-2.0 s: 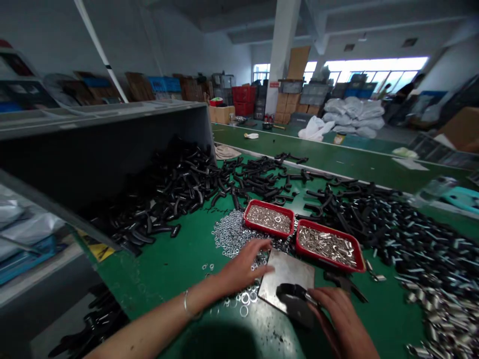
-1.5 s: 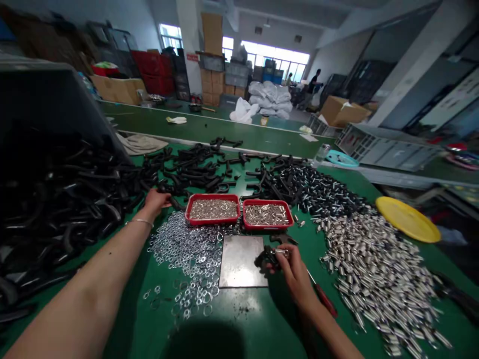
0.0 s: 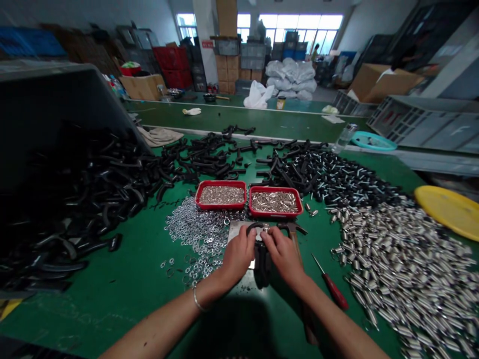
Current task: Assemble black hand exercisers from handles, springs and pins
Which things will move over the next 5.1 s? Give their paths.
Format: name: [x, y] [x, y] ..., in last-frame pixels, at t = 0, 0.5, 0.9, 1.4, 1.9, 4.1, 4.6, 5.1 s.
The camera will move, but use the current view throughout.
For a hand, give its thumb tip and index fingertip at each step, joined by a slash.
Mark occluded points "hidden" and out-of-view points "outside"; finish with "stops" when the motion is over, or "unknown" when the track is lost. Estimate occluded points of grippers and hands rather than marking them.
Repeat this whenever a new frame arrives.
wooden-handled claw hammer: [301, 279] [301, 279] [301, 279] [301, 279] [301, 279] [301, 279] [312, 277] [314, 274]
black hand exerciser with spring: [262, 261] [256, 254] [248, 250] [248, 250] [249, 251] [249, 248] [254, 247] [254, 248]
black hooked exerciser handle: [254, 230] [255, 246] [244, 237] [244, 237] [249, 237] [252, 234] stops
left hand: [253, 230]/[254, 232] [263, 272]/[249, 248] [254, 216]/[251, 216] [259, 197]/[259, 198] [250, 233]/[247, 235] [250, 237]/[248, 240] [255, 256]/[256, 244] [248, 251]/[255, 236]
right hand: [265, 233]/[264, 239] [253, 251]/[250, 254] [272, 206]/[274, 207] [270, 200]/[269, 202] [268, 206]/[264, 206] [286, 260]/[280, 247] [298, 251]/[294, 248] [300, 248]/[292, 243]

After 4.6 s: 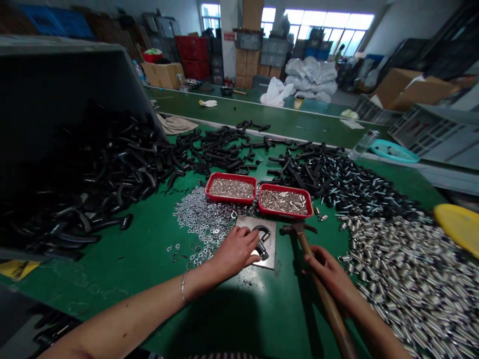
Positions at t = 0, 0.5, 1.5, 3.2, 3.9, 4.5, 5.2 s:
wooden-handled claw hammer: [318, 281] [322, 278] [350, 264] stops
red-handled awl: hidden hidden [283, 249] [299, 224] [297, 227] stops
black hand exerciser with spring: [260, 243] [260, 244] [253, 239] [250, 244] stops
black hooked exerciser handle: [261, 230] [261, 230] [258, 241] [260, 248] [260, 248] [259, 249] [259, 256]
left hand: [261, 252]/[262, 240] [255, 246]/[263, 233] [256, 257]/[260, 255] [244, 221]/[246, 214] [225, 186]/[223, 187] [232, 204]/[233, 205] [251, 234]/[249, 235]
right hand: [306, 253]/[301, 250] [309, 250]/[300, 244] [282, 259]/[274, 248] [295, 224]/[297, 225] [240, 191]/[241, 191] [260, 229]/[259, 232] [256, 239]/[254, 241]

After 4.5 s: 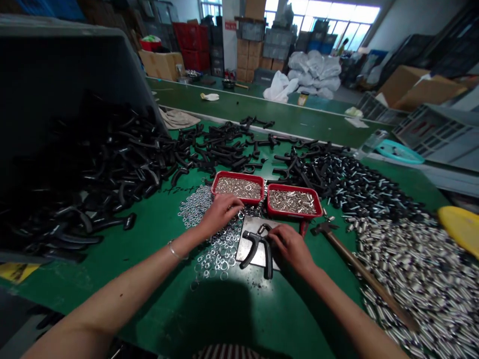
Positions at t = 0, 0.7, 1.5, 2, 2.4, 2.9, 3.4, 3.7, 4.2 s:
wooden-handled claw hammer: [362, 270] [362, 270] [362, 258] [325, 269] [304, 265] [308, 274] [310, 280] [309, 279] [315, 278]
left hand: [242, 207]/[242, 208] [260, 237]/[258, 238] [257, 235]/[260, 233] [231, 185]/[232, 187] [232, 182]/[233, 183] [258, 216]/[257, 217] [265, 222]/[264, 224] [265, 222]/[264, 224] [265, 225]/[262, 227]
right hand: [271, 233]/[269, 235] [265, 242]/[263, 244] [355, 255]/[360, 257] [306, 269]/[300, 254] [297, 262]/[292, 256] [304, 262]/[297, 266] [308, 260]/[298, 260] [306, 259]/[298, 261] [312, 261]/[302, 252]

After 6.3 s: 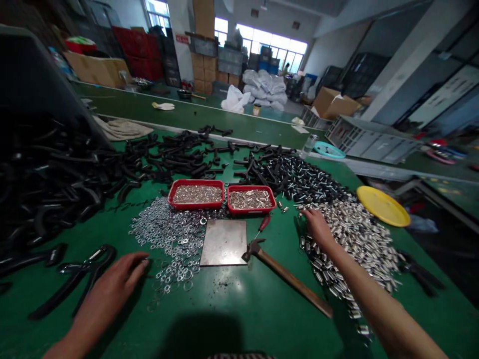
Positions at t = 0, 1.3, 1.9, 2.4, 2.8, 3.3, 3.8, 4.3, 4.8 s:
silver coil spring: [303, 211] [238, 234] [237, 241] [239, 231] [233, 214] [235, 229] [250, 229] [243, 229] [241, 230]
black T-shaped exerciser handle: hidden hidden hidden hidden hidden hidden [81, 194] [220, 231] [224, 241]
left hand: [150, 264]/[152, 258] [236, 235]/[236, 234] [236, 238]/[235, 238] [234, 235]/[236, 234] [228, 222]/[234, 216] [98, 185]/[62, 176] [100, 192]/[96, 188] [227, 232]/[227, 219] [230, 232]/[228, 223]
right hand: [307, 219]/[300, 217] [241, 239]/[247, 238] [242, 237]/[242, 236] [241, 226]/[241, 226] [233, 210]/[232, 211] [233, 232]/[234, 227] [245, 229]/[249, 227] [242, 227]/[245, 226] [239, 230]/[243, 227]

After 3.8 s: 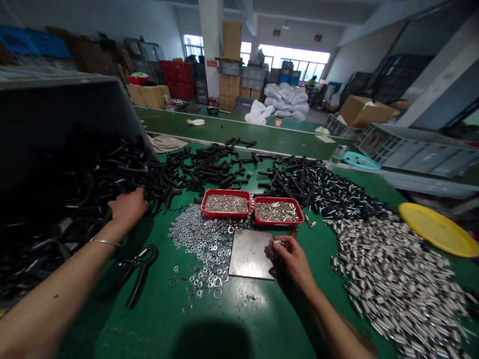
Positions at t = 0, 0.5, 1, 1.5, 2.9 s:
silver coil spring: [279, 243] [272, 243] [271, 244] [266, 249] [254, 231]
black T-shaped exerciser handle: [135, 199] [249, 243] [254, 253] [261, 263] [261, 251]
left hand: [148, 199]/[145, 195] [258, 245]/[256, 231] [260, 245]/[257, 235] [266, 251]/[263, 255] [260, 231]/[261, 234]
right hand: [275, 243]/[278, 241] [273, 241]/[274, 239] [270, 244]/[273, 241] [278, 244]/[273, 244] [263, 247]/[263, 245]

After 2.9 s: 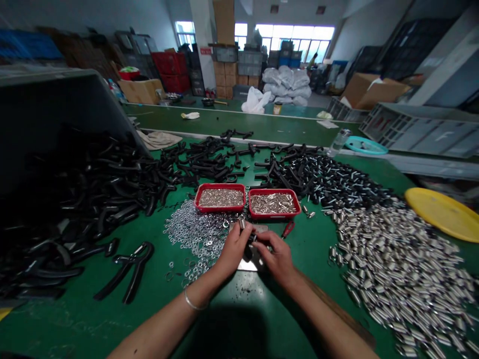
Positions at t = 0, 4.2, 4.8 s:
wooden-handled claw hammer: [318, 294] hidden [306, 279]
silver coil spring: [243, 225] [242, 232] [259, 240]
right hand: [252, 242]/[253, 239] [253, 252]/[254, 248] [299, 275]/[294, 270]

